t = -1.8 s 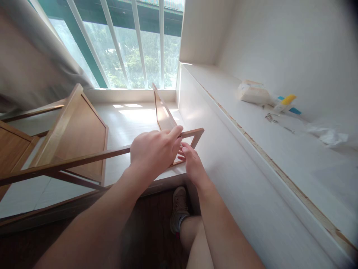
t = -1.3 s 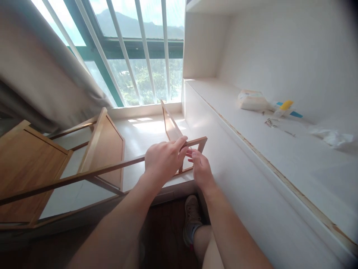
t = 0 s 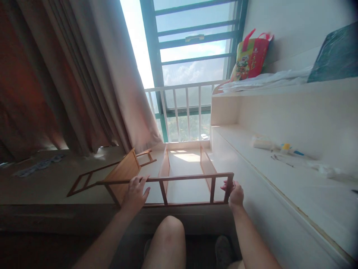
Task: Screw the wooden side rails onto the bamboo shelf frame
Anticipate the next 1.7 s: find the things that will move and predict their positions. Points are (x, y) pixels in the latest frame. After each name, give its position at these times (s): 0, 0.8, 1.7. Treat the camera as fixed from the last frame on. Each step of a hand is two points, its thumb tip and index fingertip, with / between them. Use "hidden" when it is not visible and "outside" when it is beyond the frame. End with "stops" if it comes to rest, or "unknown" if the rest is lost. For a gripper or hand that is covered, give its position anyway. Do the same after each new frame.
three-tier bamboo shelf frame: (165, 176) (174, 178) (181, 174)
left hand: (148, 186)/(149, 177) (157, 178)/(158, 174) (156, 170)/(156, 159)
right hand: (234, 181)/(226, 182) (247, 213)/(240, 218) unknown

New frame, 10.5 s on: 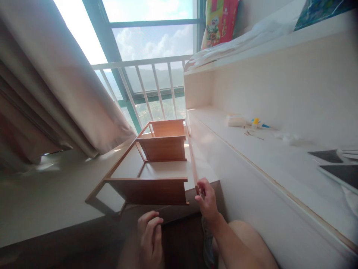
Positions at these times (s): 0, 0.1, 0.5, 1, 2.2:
small metal hex key: hidden hidden hidden (214, 254) (195, 242)
left hand: (156, 226)/(162, 224) (158, 227)/(162, 226) (205, 252)/outside (211, 260)/outside (195, 248)/(193, 263)
right hand: (197, 198)/(196, 188) (206, 195)/(202, 185) (204, 260)/(202, 232) (210, 265)/(211, 239) outside

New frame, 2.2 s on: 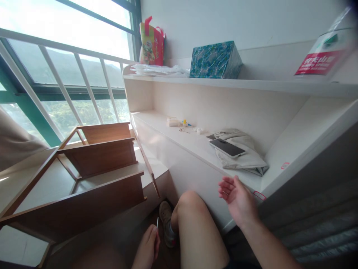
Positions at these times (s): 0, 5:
right hand: (233, 176)/(224, 178) (175, 136)/(174, 135)

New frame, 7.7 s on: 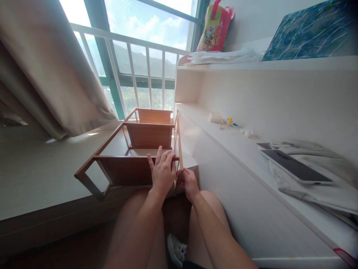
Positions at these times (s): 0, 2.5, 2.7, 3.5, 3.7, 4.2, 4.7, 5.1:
left hand: (173, 162)/(177, 157) (175, 181)/(177, 184) (174, 181)/(176, 184) (175, 184)/(175, 185) stops
right hand: (180, 172)/(179, 176) (181, 183)/(180, 183) unknown

